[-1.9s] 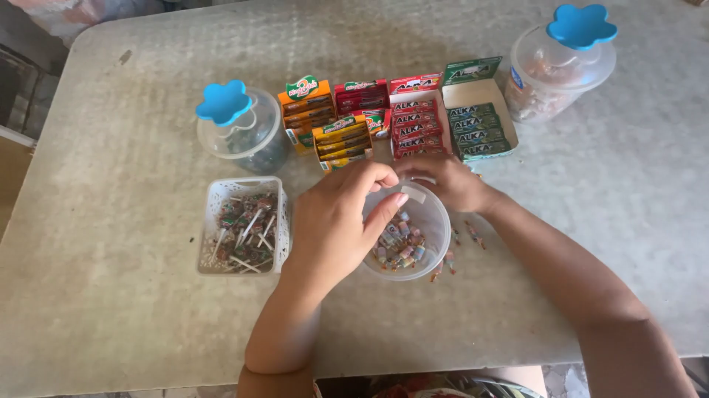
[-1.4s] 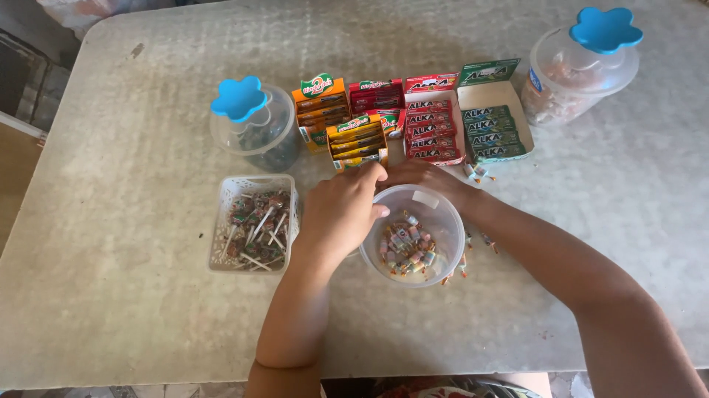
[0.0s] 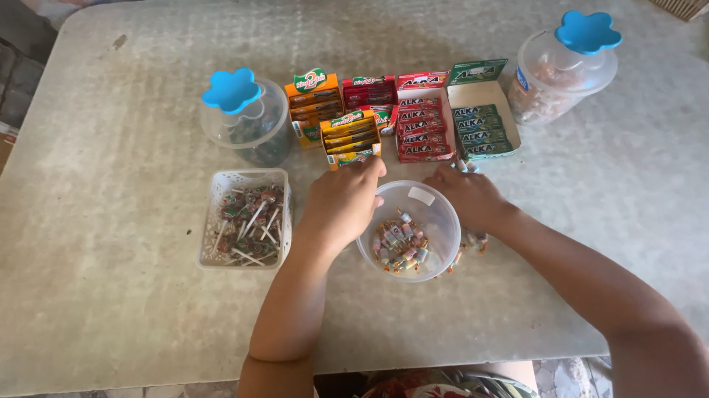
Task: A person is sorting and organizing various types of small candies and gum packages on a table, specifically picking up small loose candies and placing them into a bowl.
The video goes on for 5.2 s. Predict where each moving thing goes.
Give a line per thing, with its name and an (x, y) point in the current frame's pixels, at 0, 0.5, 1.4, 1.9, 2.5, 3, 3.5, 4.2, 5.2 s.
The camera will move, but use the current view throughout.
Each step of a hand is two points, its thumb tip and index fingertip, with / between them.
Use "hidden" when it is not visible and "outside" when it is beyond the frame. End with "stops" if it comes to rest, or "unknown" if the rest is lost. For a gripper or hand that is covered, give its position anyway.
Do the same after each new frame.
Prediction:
clear round plastic bowl: (408, 231) (405, 224) (414, 197) (422, 191) (427, 188) stops
small wrapped pastel candy: hidden hidden hidden hidden (485, 168) (478, 184) (479, 189) (464, 189) hidden
left hand: (381, 200)/(376, 173) (376, 186)/(375, 172) (372, 171)/(371, 163) (381, 165)/(379, 150) (466, 187)/(443, 153) (473, 193)/(463, 178) (466, 195)/(454, 187) (458, 194)/(454, 173) (442, 181)/(434, 162)
right hand: (436, 205)/(426, 187) (440, 233)/(424, 198) (466, 214)/(457, 192) (471, 210)/(466, 195) (492, 179)/(486, 149) (482, 201)/(491, 178) (485, 200)/(486, 179) (483, 204)/(481, 189) (459, 192)/(463, 173)

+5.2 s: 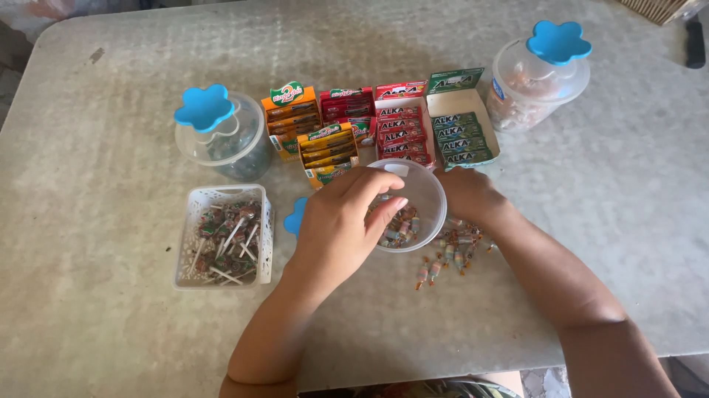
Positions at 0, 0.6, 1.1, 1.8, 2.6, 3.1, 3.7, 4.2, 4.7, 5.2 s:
small wrapped pastel candy: hidden (440, 189) (433, 214) (423, 223) (443, 210) hidden hidden hidden hidden hidden
small wrapped pastel candy: hidden hidden hidden hidden hidden hidden (467, 154) (443, 199) (441, 211) (444, 215)
left hand: (405, 202)/(395, 183) (424, 208)/(406, 178) (429, 213)/(412, 206) (265, 183)/(143, 121) (420, 221)/(426, 210) (421, 212)/(419, 173) (423, 210)/(412, 176) (431, 205)/(421, 192) (433, 211)/(428, 206) (439, 224)/(424, 215)
right hand: (436, 202)/(439, 183) (439, 200)/(439, 178) (439, 209)/(432, 201) (441, 230)/(434, 219) (453, 213)/(450, 193) (464, 193)/(465, 171) (468, 163)/(466, 145) (440, 213)/(448, 187) (447, 203)/(446, 202) (463, 197)/(450, 214)

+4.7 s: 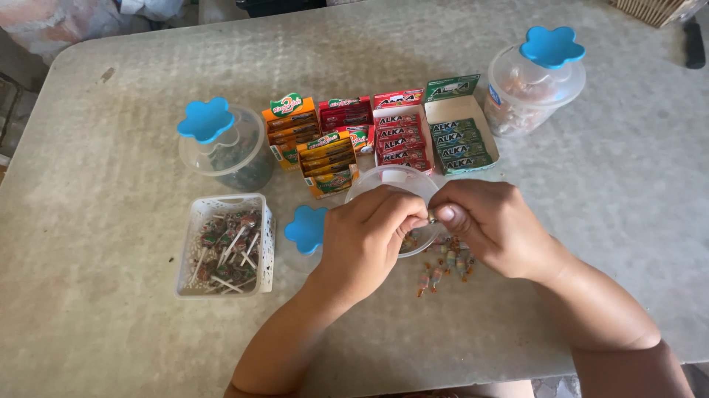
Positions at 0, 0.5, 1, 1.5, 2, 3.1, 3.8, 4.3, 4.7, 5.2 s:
small wrapped pastel candy: (432, 217) (435, 221) (419, 214) (418, 213) (422, 206) hidden hidden hidden hidden hidden
small wrapped pastel candy: hidden hidden hidden hidden hidden hidden (448, 219) (449, 201) (433, 230) (431, 209)
left hand: (424, 217)/(417, 212) (428, 230)/(412, 221) (421, 216)/(415, 200) (411, 218)/(407, 208) (409, 218)/(413, 200) (111, 52)/(53, 23) (411, 330)/(414, 323) (408, 314)/(405, 310) (440, 247)/(435, 211) (421, 223)/(416, 198)
right hand: (438, 209)/(438, 208) (455, 202)/(443, 220) (438, 216)/(438, 210) (431, 221)/(436, 210) (429, 210)/(433, 208) (431, 236)/(429, 196) (458, 231)/(446, 214) (461, 201)/(455, 183) (438, 231)/(429, 201) (439, 220)/(444, 193)

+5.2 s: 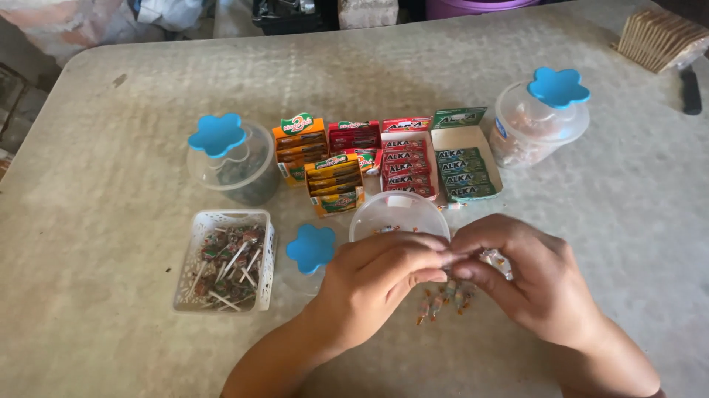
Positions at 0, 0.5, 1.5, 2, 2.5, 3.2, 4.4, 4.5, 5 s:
small wrapped pastel candy: (452, 261) (438, 252) (437, 236) hidden hidden hidden hidden hidden hidden
small wrapped pastel candy: hidden hidden hidden hidden (449, 211) (444, 232) (439, 238) (431, 234) hidden
left hand: (443, 277)/(441, 254) (430, 249)/(420, 244) (431, 246)/(419, 231) (428, 250)/(415, 226) (425, 250)/(408, 224) (438, 242)/(429, 228) (438, 250)/(434, 233) (436, 242)/(421, 228) (420, 254)/(400, 237)
right hand: (458, 270)/(464, 243) (450, 265)/(452, 253) (449, 235)/(452, 212) (467, 241)/(463, 206) (448, 229)/(439, 204) (441, 245)/(453, 217) (454, 239)/(455, 215) (448, 238)/(461, 215) (462, 195)/(457, 189)

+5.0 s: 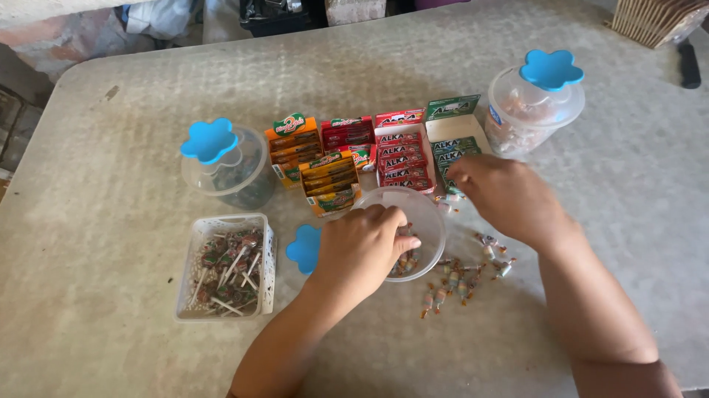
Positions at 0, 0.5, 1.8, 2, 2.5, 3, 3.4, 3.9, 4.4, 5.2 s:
small wrapped pastel candy: (453, 198) hidden (451, 238) (441, 228) (422, 228) hidden hidden hidden hidden hidden
small wrapped pastel candy: (444, 206) hidden hidden hidden hidden hidden hidden (445, 199) (433, 233) (450, 259)
left hand: (418, 245)/(397, 228) (422, 249)/(402, 217) (442, 245)/(443, 225) (438, 237)/(431, 220) (412, 218)/(393, 230) (424, 238)/(400, 226) (425, 248)/(401, 228) (438, 245)/(413, 215) (433, 243)/(419, 230) (448, 270)/(427, 257)
right hand: (458, 184)/(453, 178) (435, 221)/(431, 210) (460, 220)/(436, 210) (457, 216)/(437, 202) (435, 231)/(431, 206) (445, 216)/(437, 197) (422, 217)/(423, 204) (455, 217)/(447, 188) (446, 233)/(451, 204) (460, 233)/(461, 273)

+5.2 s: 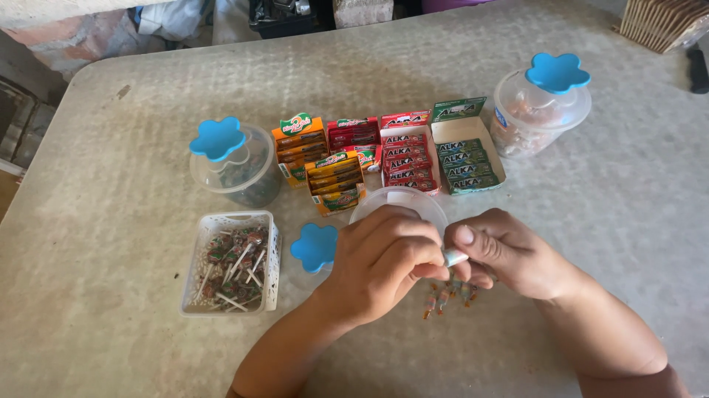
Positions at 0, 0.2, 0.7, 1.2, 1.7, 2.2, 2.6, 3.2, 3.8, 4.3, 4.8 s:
small wrapped pastel candy: (455, 256) (454, 248) (422, 219) hidden hidden hidden hidden hidden hidden hidden hidden
small wrapped pastel candy: (430, 304) (430, 304) (430, 304) (430, 304) (443, 312) (448, 253) (447, 219) (444, 228) (437, 235) (447, 225) hidden
left hand: (453, 266)/(432, 253) (439, 265)/(439, 257) (430, 217)/(411, 209) (416, 226)/(388, 224) (420, 234)/(396, 216) (446, 264)/(424, 225) (428, 233)/(415, 212) (432, 229)/(435, 234) (428, 213)/(431, 241) (442, 234)/(442, 219) (429, 242)/(415, 215)
right hand: (465, 230)/(465, 271) (470, 221)/(464, 260) (435, 234)/(432, 224) (439, 246)/(441, 231) (452, 309)/(441, 302) (466, 259)/(448, 241) (449, 230)/(460, 208) (449, 232)/(459, 230) (448, 260)/(448, 247) (463, 223)/(471, 202) (462, 268)/(459, 228)

